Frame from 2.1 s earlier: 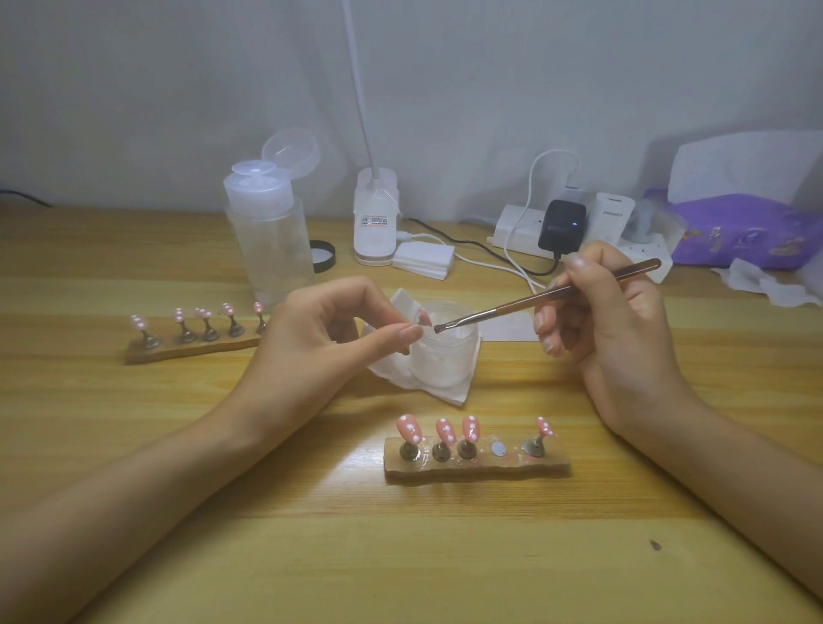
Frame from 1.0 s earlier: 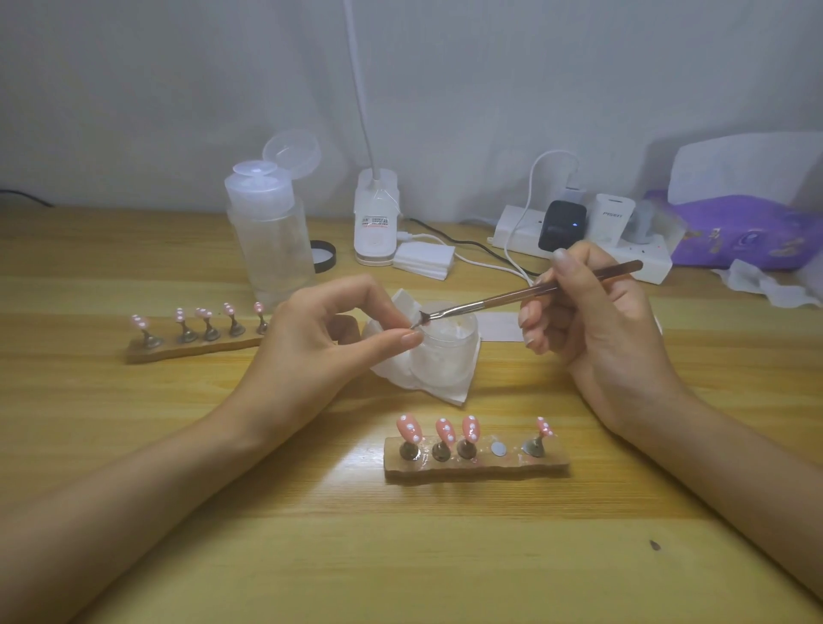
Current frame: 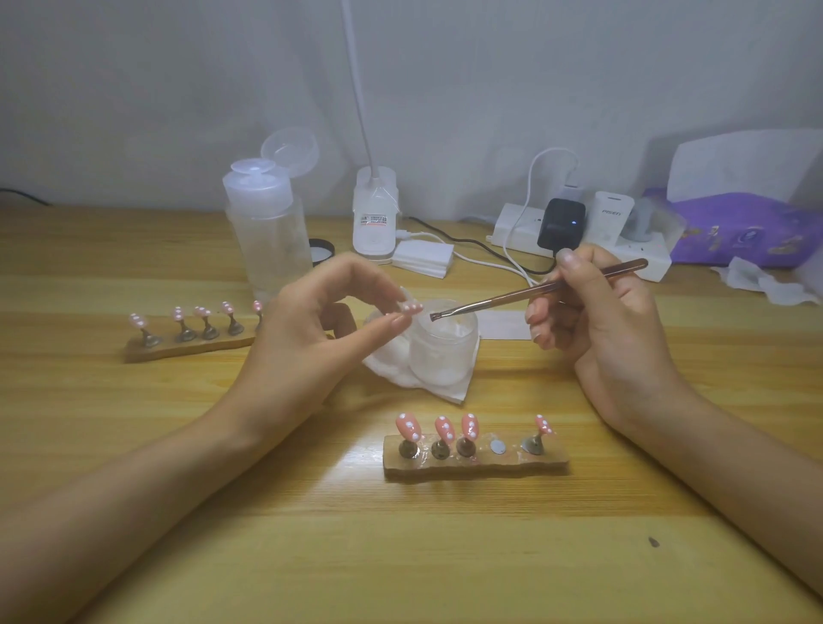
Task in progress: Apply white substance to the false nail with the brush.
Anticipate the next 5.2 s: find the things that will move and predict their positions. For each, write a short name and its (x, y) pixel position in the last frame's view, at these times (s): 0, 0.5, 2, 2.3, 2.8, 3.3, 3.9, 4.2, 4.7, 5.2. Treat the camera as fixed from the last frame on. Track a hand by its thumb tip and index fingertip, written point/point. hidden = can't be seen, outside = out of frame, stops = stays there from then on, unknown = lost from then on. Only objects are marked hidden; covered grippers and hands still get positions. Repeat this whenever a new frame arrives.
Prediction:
brown-handled nail brush: (539, 289) (541, 290) (545, 285) (548, 283) (564, 279) (551, 283) (523, 282) (535, 277) (543, 287) (526, 290)
pink dotted false nail on metal stand: (409, 308) (473, 308) (498, 434) stops
small pink dotted false nail on metal stand: (541, 430) (541, 430) (541, 430) (504, 393) (447, 337) (396, 287) (397, 302) (399, 311) (413, 313) (417, 318)
left hand: (416, 319)/(400, 312) (483, 326)/(480, 324) (564, 445)/(501, 392) (596, 438)/(541, 407) (535, 388)/(479, 399) (398, 280)/(402, 271) (401, 317)/(397, 309) (402, 321)/(401, 317) (408, 321)/(404, 318) (413, 330)/(400, 328)
right hand: (557, 249)/(558, 284) (562, 249)/(561, 282) (564, 249)/(564, 281) (566, 247)/(568, 280) (568, 245)/(573, 278) (572, 243)/(573, 276) (507, 242)/(512, 288) (541, 224)/(543, 276) (569, 246)/(564, 279) (555, 251)/(544, 284)

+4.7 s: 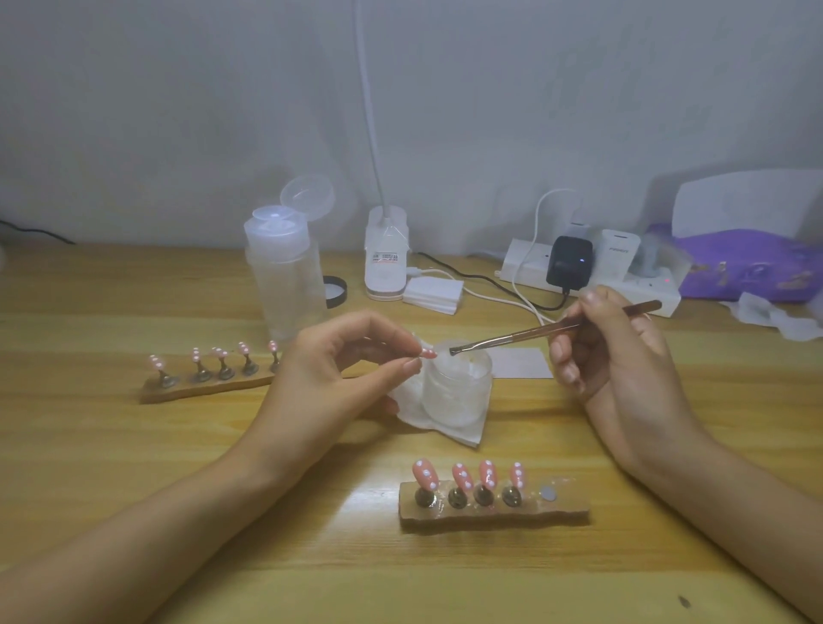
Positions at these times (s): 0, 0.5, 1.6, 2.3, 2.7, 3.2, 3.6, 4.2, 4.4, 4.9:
brown-handled nail brush: (556, 328) (539, 331) (544, 328) (539, 332) (543, 329) (542, 331) (549, 327) (551, 332) (544, 334) (550, 327)
left hand: (422, 363)/(418, 359) (428, 372)/(415, 370) (424, 369)/(416, 369) (423, 369)/(415, 371) (421, 371)/(413, 371) (421, 372)/(413, 372) stops
right hand: (579, 287)/(577, 321) (567, 294)/(557, 325) (569, 286)/(565, 321) (568, 294)/(557, 323) (567, 287)/(563, 322) (564, 289)/(557, 324) (572, 288)/(571, 322) (573, 291)/(573, 324) (567, 294)/(564, 325) (573, 286)/(574, 322)

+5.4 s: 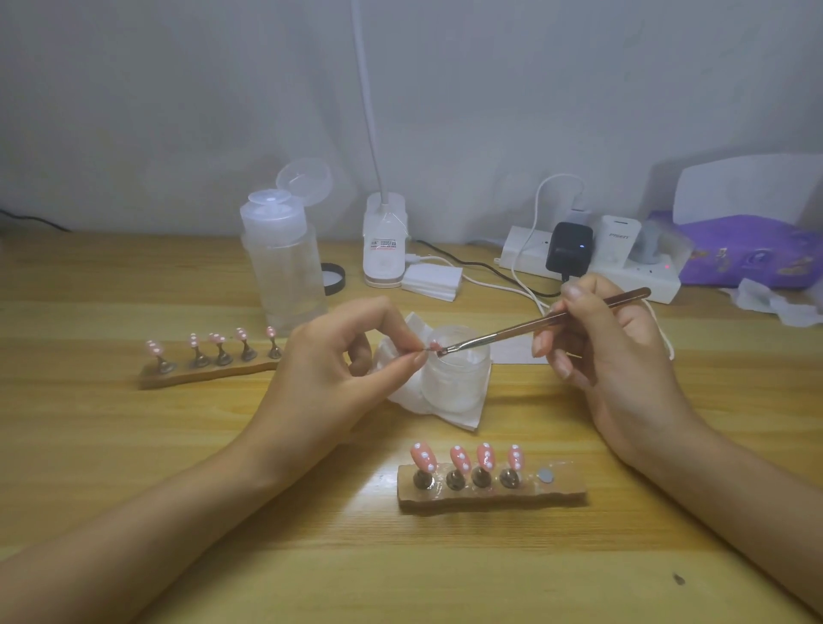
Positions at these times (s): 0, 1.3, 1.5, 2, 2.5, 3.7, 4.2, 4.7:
brown-handled nail brush: (544, 322) (566, 314) (594, 302) (601, 313) (624, 294) (577, 313) (577, 361) (576, 411)
left hand: (425, 357)/(412, 362) (424, 359)/(411, 363) (425, 358)/(413, 363) (425, 361)/(411, 363) (424, 360)/(411, 362) (423, 360)/(411, 363) (424, 356)/(416, 343) (434, 357)/(420, 349)
right hand: (565, 282)/(564, 312) (583, 267)/(587, 305) (611, 257)/(617, 296) (614, 281)/(611, 302) (637, 273)/(629, 288) (585, 311)/(560, 317) unknown

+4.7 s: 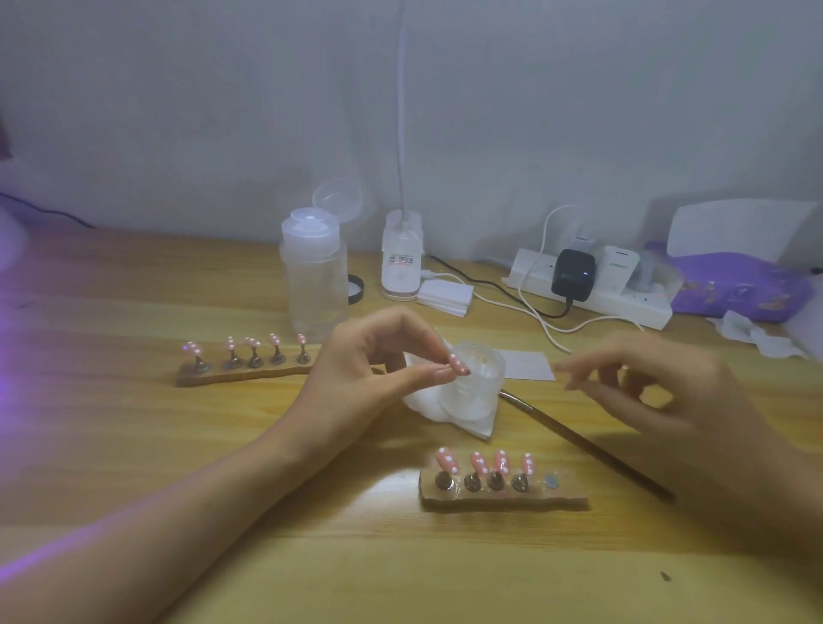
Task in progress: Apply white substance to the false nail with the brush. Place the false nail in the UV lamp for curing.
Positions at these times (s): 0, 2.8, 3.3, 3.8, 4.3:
pink dotted false nail on metal stand: (526, 470) (813, 370) stops
small pink dotted false nail on metal stand: (458, 365) outside stops
wooden false nail holder strip: (503, 489) (786, 381) stops
left hand: (459, 371)/(445, 364) outside outside/(788, 464) (817, 460)/(774, 452) outside/(773, 457)
right hand: (559, 399)/(550, 387) outside outside outside outside

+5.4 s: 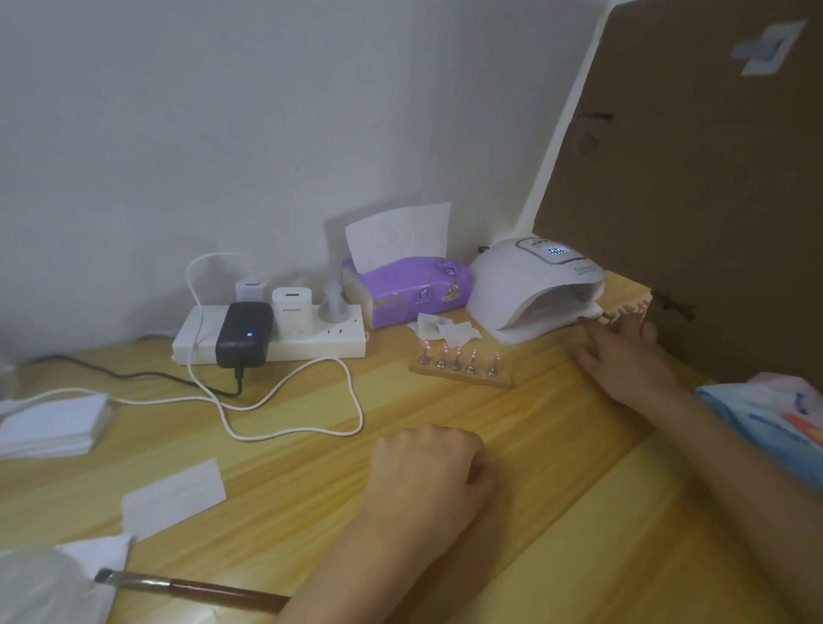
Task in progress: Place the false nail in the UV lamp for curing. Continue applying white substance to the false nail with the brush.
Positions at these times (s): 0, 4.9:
brown-handled nail brush: (201, 591) (260, 360)
left hand: (486, 451)/(453, 470) outside
right hand: (576, 344)/(581, 322) (210, 348)/(205, 347)

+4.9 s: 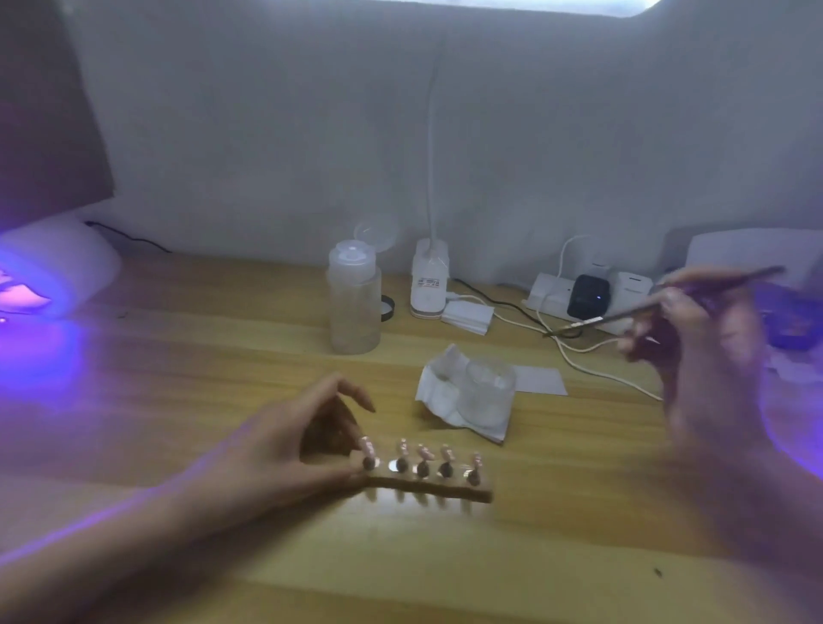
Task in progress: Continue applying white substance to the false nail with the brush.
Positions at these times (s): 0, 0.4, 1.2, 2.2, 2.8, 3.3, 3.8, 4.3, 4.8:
brown-handled nail brush: (661, 304) (581, 336) (551, 344) (566, 344) (570, 342) (561, 341) (556, 343) (553, 347) (547, 346)
wooden false nail holder strip: (420, 477) (490, 477) stops
large pink dotted false nail on metal stand: (369, 452) (369, 452) (438, 373) (471, 364) (465, 360) (471, 372) stops
left hand: (369, 469)/(374, 407) (439, 477)/(441, 404) (458, 376)/(449, 354) (474, 371)/(460, 368) (466, 365)/(457, 366) (472, 375)/(456, 379) stops
right hand: (651, 281)/(660, 277) (597, 320)/(592, 328) (540, 325)/(547, 345) (579, 318)/(585, 332) (582, 317)/(587, 331) (578, 315)/(577, 333) (573, 318)/(572, 333) (569, 319)/(569, 334) (565, 318)/(568, 335)

